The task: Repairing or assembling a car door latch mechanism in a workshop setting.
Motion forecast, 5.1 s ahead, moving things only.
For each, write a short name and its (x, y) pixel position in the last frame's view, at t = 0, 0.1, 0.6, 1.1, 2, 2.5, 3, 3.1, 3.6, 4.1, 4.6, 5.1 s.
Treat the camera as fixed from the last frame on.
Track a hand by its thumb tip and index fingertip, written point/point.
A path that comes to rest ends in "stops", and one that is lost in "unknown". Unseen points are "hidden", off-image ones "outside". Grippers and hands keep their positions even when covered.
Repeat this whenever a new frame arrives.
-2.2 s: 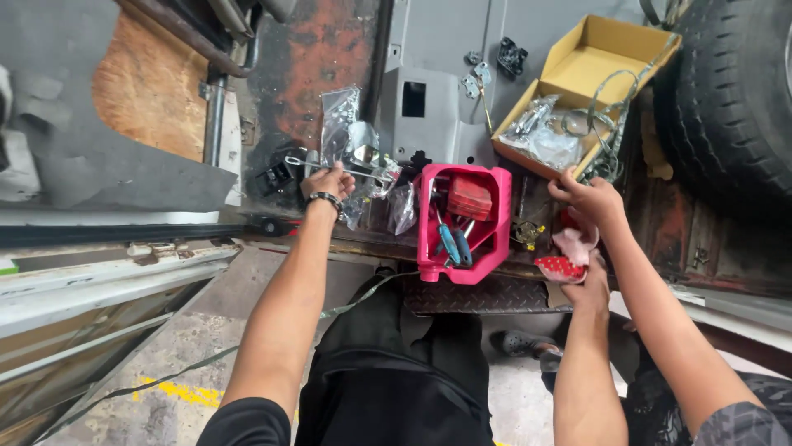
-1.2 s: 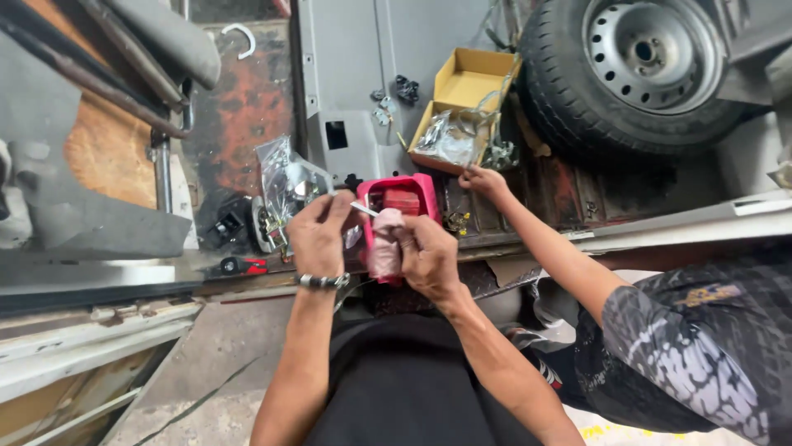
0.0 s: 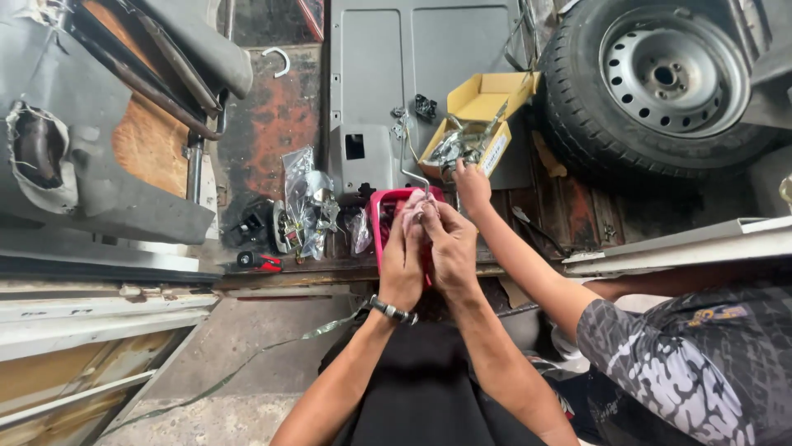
bent metal linkage rod: (427, 192) (429, 195) (404, 239) (389, 289) (371, 312) (363, 308) (339, 294) (337, 284) (315, 322) (318, 298) (301, 287) (250, 405)
pink dotted rag: (416, 213) (418, 218) (468, 214) (401, 206) (394, 245) (532, 200) (614, 189) (594, 191) (545, 201) stops
brass door latch with yellow clips: (471, 240) (471, 240) (471, 240) (471, 240) (471, 240) (471, 240) (471, 240) (471, 240) (471, 240) (476, 248) (482, 257) (297, 317)
left hand: (414, 223)/(411, 194) (420, 228)/(416, 196) (397, 207)/(417, 212) (388, 254)/(400, 266) (379, 269)/(391, 283) (369, 276)/(381, 292) (343, 274)/(357, 278) (338, 278)/(350, 283) (319, 298)/(330, 301) (322, 281)/(332, 286) (307, 258)/(312, 254) (227, 399)/(223, 381)
right hand: (426, 209)/(416, 204) (431, 212)/(423, 210) (496, 203)/(472, 213) (395, 204)/(391, 202) (405, 226)/(407, 223) (548, 176)/(542, 193) (506, 173)/(507, 170) (481, 182)/(479, 176) (491, 178)/(490, 177) (475, 234)/(476, 212) (491, 253)/(482, 261) (336, 306)/(299, 283)

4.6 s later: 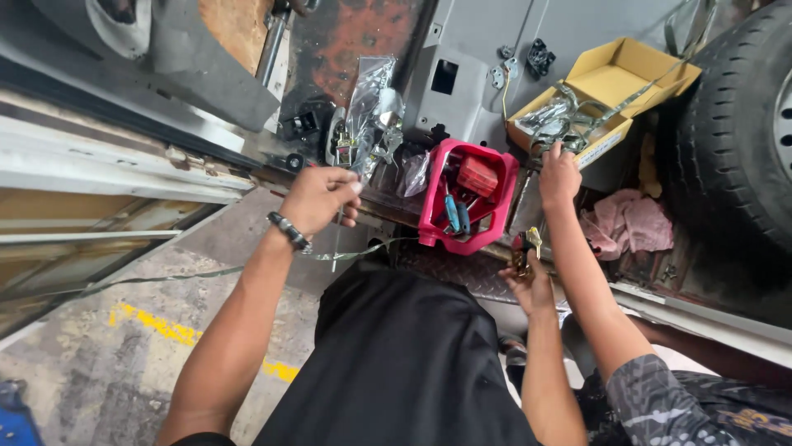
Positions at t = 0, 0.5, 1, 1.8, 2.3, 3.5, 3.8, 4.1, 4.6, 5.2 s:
bent metal linkage rod: (339, 217) (251, 315) (127, 370) (11, 427) (26, 425) outside outside outside (352, 388) (344, 326)
brass door latch with yellow clips: (525, 254) (365, 236) (72, 373) outside outside outside outside outside (266, 378) (269, 315)
left hand: (357, 189)/(363, 186) (230, 302)/(230, 281) (122, 385)/(114, 357) (14, 427)/(2, 420) (21, 429)/(17, 418) outside outside/(29, 398) outside/(134, 361) (259, 390)/(264, 302) (282, 336)/(256, 276)
right hand: (533, 252)/(518, 255) (385, 264)/(349, 219) (86, 401)/(79, 341) outside outside outside outside outside (370, 404)/(357, 391) (340, 347)/(347, 307)

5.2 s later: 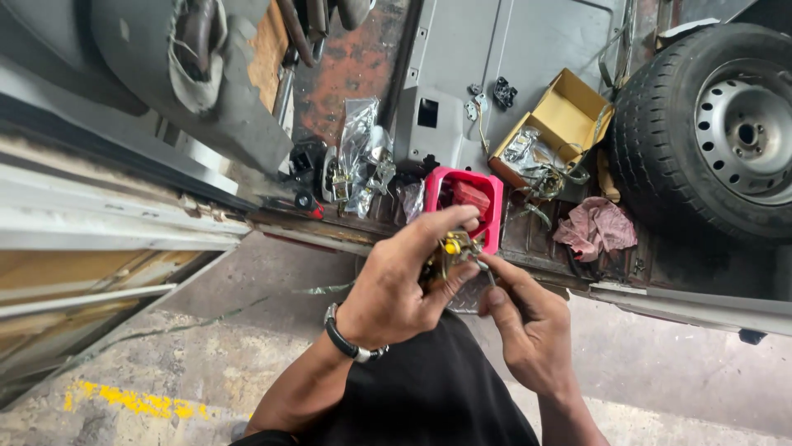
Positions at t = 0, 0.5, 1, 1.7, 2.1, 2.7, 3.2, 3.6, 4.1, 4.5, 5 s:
bent metal linkage rod: (486, 271) (507, 285) (528, 299) hidden hidden hidden hidden hidden hidden hidden hidden
brass door latch with yellow clips: (450, 255) (489, 261) (532, 274) (528, 267) (526, 268) (526, 270) (534, 273) (527, 280) (515, 290) stops
left hand: (474, 266)/(466, 205) (511, 274)/(508, 212) (551, 288)/(553, 223) (549, 289)/(548, 213) (550, 287)/(542, 213) (546, 286)/(541, 214) (551, 286)/(552, 220) (535, 292)/(546, 250) (525, 303)/(536, 267) (531, 302)/(539, 266) (536, 302)/(540, 267)
right hand: (490, 289)/(483, 256) (511, 267)/(497, 246) (542, 275)/(518, 284) (541, 275)/(520, 286) (542, 279)/(521, 288) (541, 282)/(518, 289) (543, 282)/(516, 287) (536, 287)/(510, 293) (524, 295)/(500, 303) (528, 301)/(501, 316) (523, 304)/(499, 314)

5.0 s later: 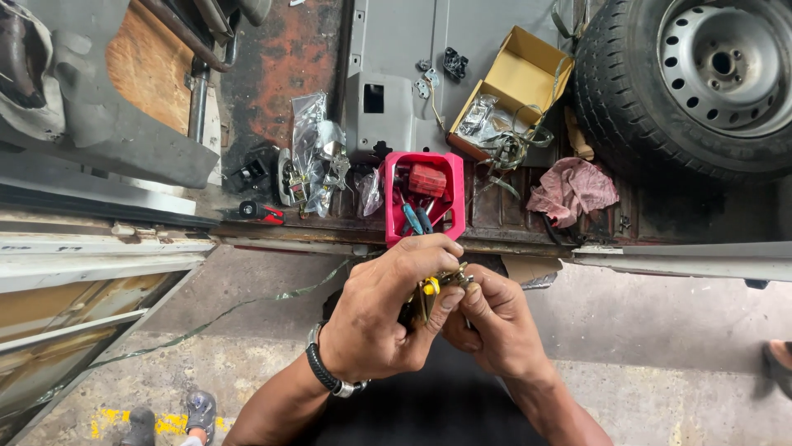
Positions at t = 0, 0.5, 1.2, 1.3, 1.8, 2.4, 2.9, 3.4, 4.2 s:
bent metal linkage rod: hidden (462, 307) (455, 282) (455, 282) (434, 292) (429, 299) (435, 305) (439, 287) (468, 247)
brass door latch with yellow clips: (433, 290) (421, 299) (416, 283) (413, 283) (404, 284) (403, 285) (412, 278) (415, 248) (489, 200)
left hand: (460, 294)/(449, 260) (450, 291)/(437, 271) (449, 277)/(427, 253) (447, 277)/(424, 254) (427, 292)/(407, 261) (426, 287)/(409, 254) (433, 271)/(422, 246) (435, 266)/(427, 223) (460, 274)/(452, 272)
right hand: (474, 289)/(454, 302) (470, 296)/(451, 318) (456, 280)/(445, 277) (455, 278)/(451, 266) (441, 291)/(439, 310) (438, 292)/(429, 324) (441, 287)/(428, 319) (444, 282)/(424, 290) (490, 228)/(476, 226)

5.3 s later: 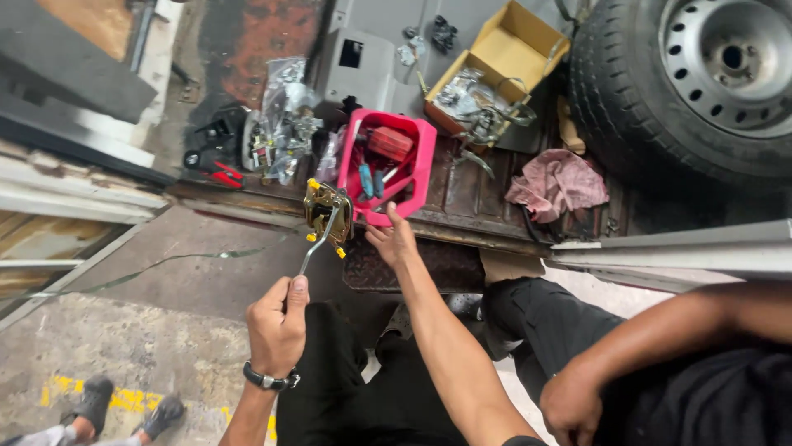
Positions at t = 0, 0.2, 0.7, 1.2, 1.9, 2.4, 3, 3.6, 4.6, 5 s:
bent metal linkage rod: (307, 258) (336, 246) (471, 207) (476, 210) (467, 215) (453, 198) (448, 199) stops
brass door latch with yellow clips: (328, 214) (370, 199) (506, 188) (487, 205) (477, 223) (477, 219) (473, 223) stops
black-handled cutting pliers: (540, 228) (540, 228) (540, 228) (521, 250) (472, 293) (447, 285) (451, 306) (446, 307) (457, 287) (453, 288)
left hand: (301, 277)/(301, 301) (332, 258)/(329, 277) (473, 209)/(457, 225) (474, 208)/(459, 217) (469, 211)/(458, 210) (465, 225)/(465, 216) (454, 223)/(451, 222) (457, 224)/(453, 224) stops
right hand: (392, 203)/(381, 210) (383, 225)/(389, 219) (534, 235)/(551, 231) (537, 242)/(525, 251) (475, 290)/(464, 293) (455, 271)/(445, 276) (469, 299)/(454, 298) (446, 282)/(439, 279) (465, 266)/(455, 273) (460, 267)/(452, 272)

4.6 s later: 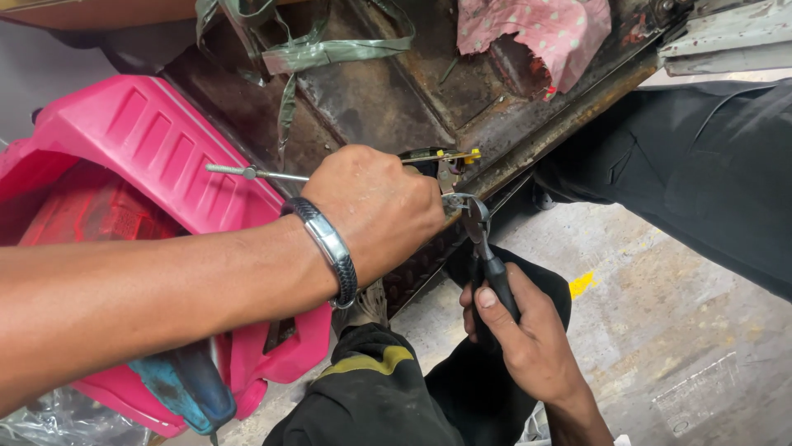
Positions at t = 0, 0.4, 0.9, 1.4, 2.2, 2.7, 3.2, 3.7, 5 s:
bent metal linkage rod: (332, 183) (330, 183) (324, 191) (341, 226) (430, 202) (437, 202) (436, 205) (339, 214) (326, 203)
brass door latch with yellow clips: (433, 171) (432, 172) (429, 172) (426, 181) (425, 172) (430, 173) (430, 176) (429, 178) (420, 181)
black-handled cutting pliers: (486, 263) (481, 264) (480, 259) (467, 276) (457, 272) (470, 274) (468, 276) (479, 269) (480, 276)
left hand: (405, 222)/(397, 222) (403, 223)/(396, 227) (402, 224)/(394, 227) (416, 251)/(402, 234) (414, 247)/(403, 238) (413, 237)/(405, 236) (410, 235)/(403, 232) (402, 230)/(396, 227) (391, 225)/(386, 229)
right hand: (480, 289)/(470, 300) (471, 293)/(462, 291) (466, 289)/(462, 291) (445, 301)/(444, 290) (451, 298)/(437, 299) (465, 295)/(448, 310) (463, 301)/(442, 310) (474, 298)/(466, 302) (456, 326)/(463, 300)

